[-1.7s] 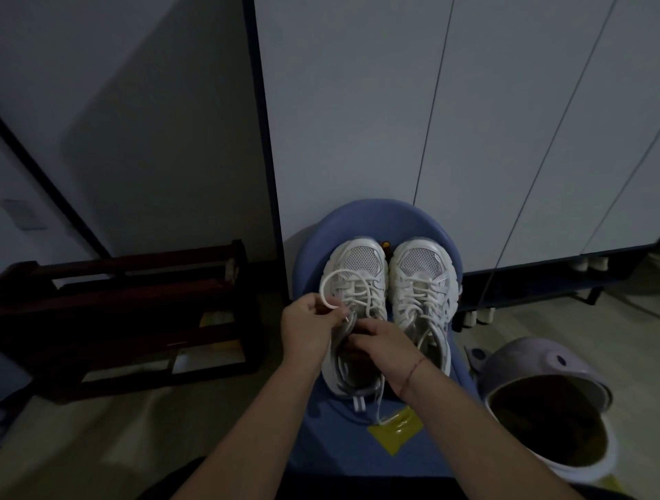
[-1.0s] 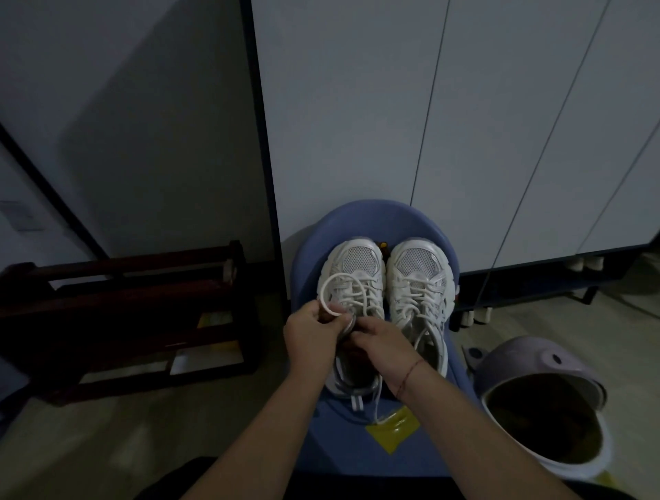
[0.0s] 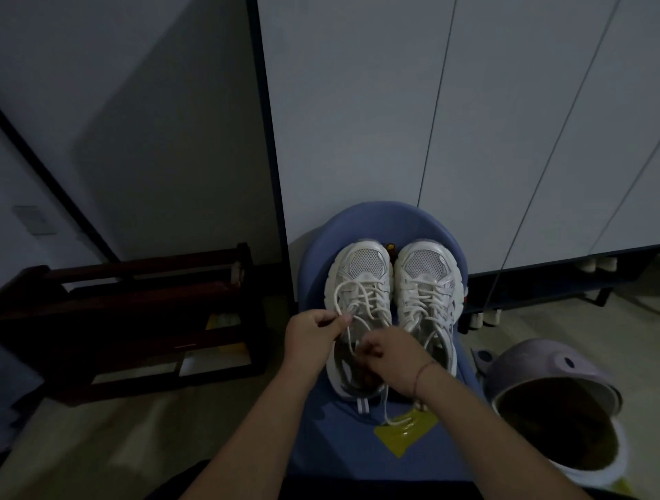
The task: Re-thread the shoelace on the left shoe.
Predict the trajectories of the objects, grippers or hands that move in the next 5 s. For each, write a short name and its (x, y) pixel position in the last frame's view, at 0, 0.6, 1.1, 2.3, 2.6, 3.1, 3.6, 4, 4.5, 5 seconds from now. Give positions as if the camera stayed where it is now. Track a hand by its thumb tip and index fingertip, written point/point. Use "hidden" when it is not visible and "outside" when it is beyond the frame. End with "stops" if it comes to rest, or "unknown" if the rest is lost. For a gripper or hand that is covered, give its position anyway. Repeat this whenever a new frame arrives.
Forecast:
white shoelace: (358, 309) (357, 315) (361, 315) (360, 314) (359, 313) (381, 303) stops
left hand: (350, 314)/(350, 326) (349, 313)/(350, 319) (349, 312)/(352, 315) (342, 311)/(339, 323) (343, 312)/(337, 326) (393, 328)/(406, 328) (397, 324)/(412, 342) (395, 326)/(402, 348) (374, 310)/(386, 328) (375, 328)/(383, 329)
right hand: (358, 353)/(353, 361) (349, 353)/(358, 371) (370, 335)/(365, 330) (366, 333)/(360, 297) (361, 336)/(363, 347) (408, 289)/(405, 300) (420, 281)/(415, 288) (392, 317)/(384, 324) (403, 305)/(410, 327) (387, 311)/(397, 325)

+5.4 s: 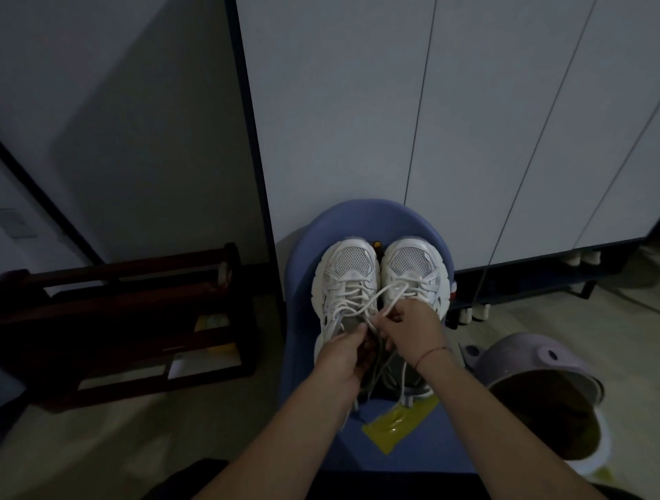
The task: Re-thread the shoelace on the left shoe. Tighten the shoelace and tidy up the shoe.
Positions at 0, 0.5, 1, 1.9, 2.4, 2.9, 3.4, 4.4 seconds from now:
white mesh sneaker: (346, 314) (346, 315) (347, 316) (347, 318) (346, 319) (346, 318) (334, 289) (354, 288)
white shoelace: (368, 303) (368, 304) (366, 310) (357, 319) (359, 321) (349, 312) (339, 280) (370, 280)
left hand: (369, 326)/(379, 325) (370, 324)/(379, 324) (359, 368)/(360, 374) (360, 369)/(360, 383) (376, 363)/(378, 365) (317, 296)/(331, 316) (305, 249)/(316, 259) (334, 261)/(332, 256)
right hand: (373, 314)/(380, 328) (372, 322)/(382, 323) (375, 327)/(381, 330) (373, 327)/(379, 320) (373, 327)/(380, 319) (368, 318)/(381, 330) (385, 268)/(372, 271) (383, 273)/(377, 259)

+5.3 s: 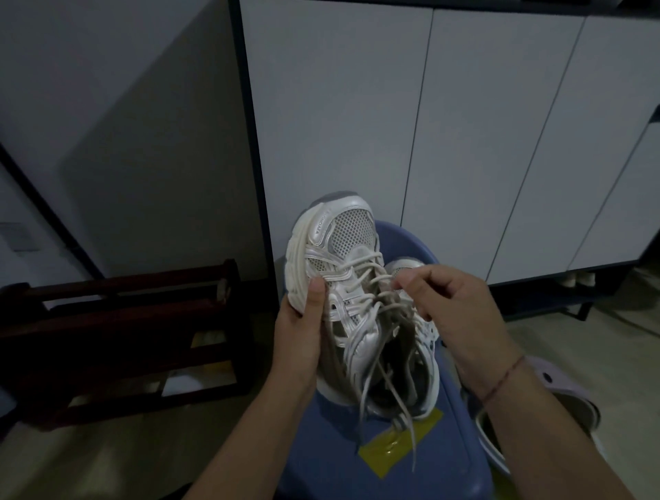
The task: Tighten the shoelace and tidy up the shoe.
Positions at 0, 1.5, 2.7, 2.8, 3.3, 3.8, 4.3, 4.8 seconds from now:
white mesh sneaker: (349, 304) (348, 306) (329, 294) (334, 296) (348, 302) (340, 293) stops
white shoelace: (371, 291) (370, 294) (353, 283) (363, 285) (379, 294) (374, 292) stops
left hand: (324, 278)/(326, 273) (321, 278)/(333, 272) (298, 270)/(308, 269) (306, 270)/(312, 265) (322, 280)/(331, 274) (325, 282)/(314, 269) stops
right hand: (401, 271)/(394, 286) (386, 292)/(379, 286) (436, 244)/(437, 265) (398, 275)/(402, 273) (412, 262)/(412, 291) (383, 288)/(404, 302) (373, 303)/(385, 308) (379, 294)/(380, 300)

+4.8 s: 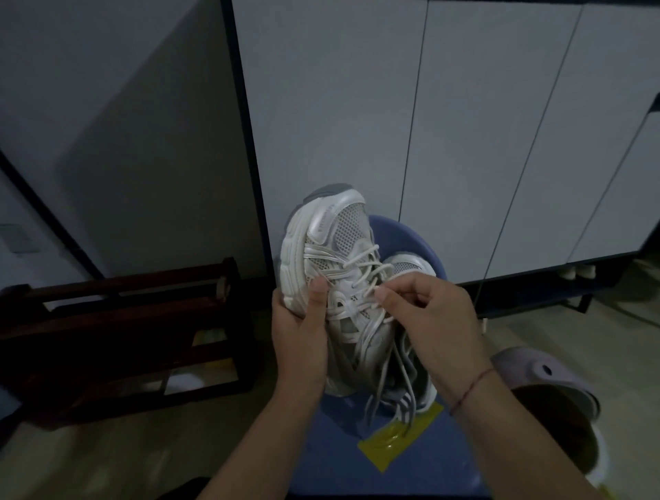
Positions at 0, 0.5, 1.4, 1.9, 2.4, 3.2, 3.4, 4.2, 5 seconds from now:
white mesh sneaker: (336, 291) (329, 294) (322, 300) (337, 303) (330, 301) (323, 298) (324, 295) (317, 299) (322, 305)
white shoelace: (369, 287) (363, 288) (353, 282) (364, 286) (357, 283) (359, 284) (357, 283) (351, 289) (349, 294)
left hand: (323, 281)/(312, 269) (317, 282)/(306, 277) (296, 271)/(296, 275) (313, 273)/(315, 273) (302, 269)/(309, 272) (297, 271)/(298, 275) (300, 273)/(295, 271) (291, 277)/(283, 279) (292, 273)/(294, 281)
right hand: (376, 288)/(377, 295) (367, 284)/(381, 325) (390, 274)/(379, 295) (373, 297)/(376, 295) (376, 285)/(388, 283) (416, 264)/(418, 277) (383, 270)/(386, 308) (365, 286)/(362, 320) (369, 287)/(357, 309)

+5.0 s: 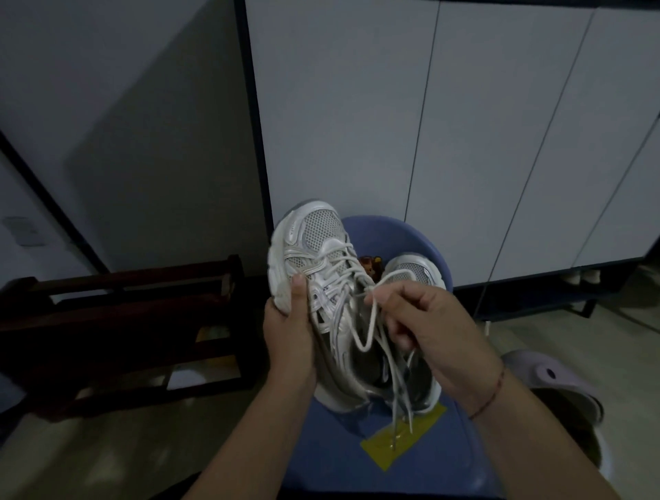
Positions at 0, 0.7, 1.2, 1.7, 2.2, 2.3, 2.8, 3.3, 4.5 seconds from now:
white mesh sneaker: (329, 303) (316, 301) (323, 296) (318, 301) (322, 297) (308, 292) (326, 291) (325, 291) (308, 300)
white shoelace: (358, 293) (343, 284) (352, 283) (342, 280) (350, 288) (338, 285) (346, 279) (347, 279) (339, 291)
left hand: (300, 271)/(300, 279) (279, 270)/(290, 277) (292, 269)/(297, 273) (285, 266)/(296, 273) (292, 266)/(301, 270) (276, 260)/(285, 267) (297, 260)/(299, 268) (300, 262)/(300, 269) (277, 270)/(287, 277)
right hand: (378, 286)/(365, 307) (367, 357)/(379, 364) (370, 305)/(375, 330) (381, 304)/(378, 303) (374, 303)/(392, 321) (395, 302)/(410, 317) (357, 313)/(357, 306) (346, 311)/(345, 305) (409, 323)/(412, 332)

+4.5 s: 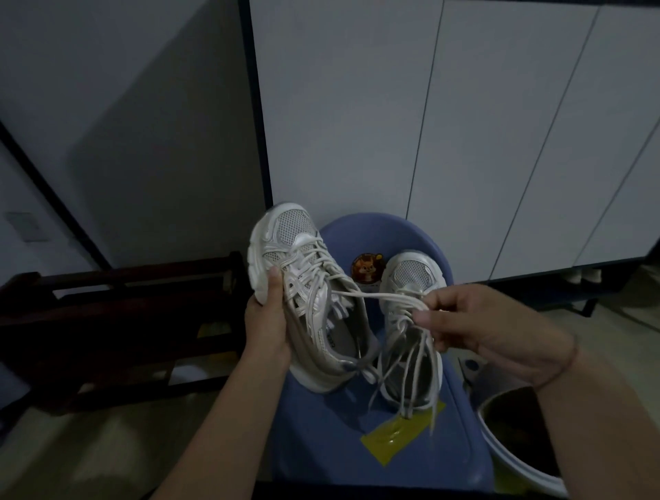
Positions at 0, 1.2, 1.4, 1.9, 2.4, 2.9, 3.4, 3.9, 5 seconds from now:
white mesh sneaker: (309, 296) (325, 302) (332, 303) (326, 300) (332, 304) (344, 316) (348, 316) (356, 311) (356, 311)
white mesh sneaker: (412, 330) (412, 330) (412, 330) (412, 330) (412, 330) (412, 330) (412, 327) (443, 318) (398, 330)
white shoelace: (340, 287) (351, 290) (355, 291) (347, 287) (338, 291) (351, 311) (356, 317) (356, 317) hidden
left hand: (279, 266)/(289, 273) (296, 266)/(306, 279) (300, 268)/(308, 277) (296, 266)/(306, 273) (308, 270)/(317, 280) (327, 292)/(332, 299) (319, 284)/(325, 299) (365, 267)/(347, 259) (362, 261)/(377, 271)
right hand: (410, 319)/(412, 328) (383, 313)/(381, 325) (369, 320)/(376, 334) (398, 292)/(384, 308) (396, 287)/(384, 302) (396, 296)/(381, 305) (413, 311)/(440, 305) (444, 303)/(452, 283) (425, 287)/(425, 293)

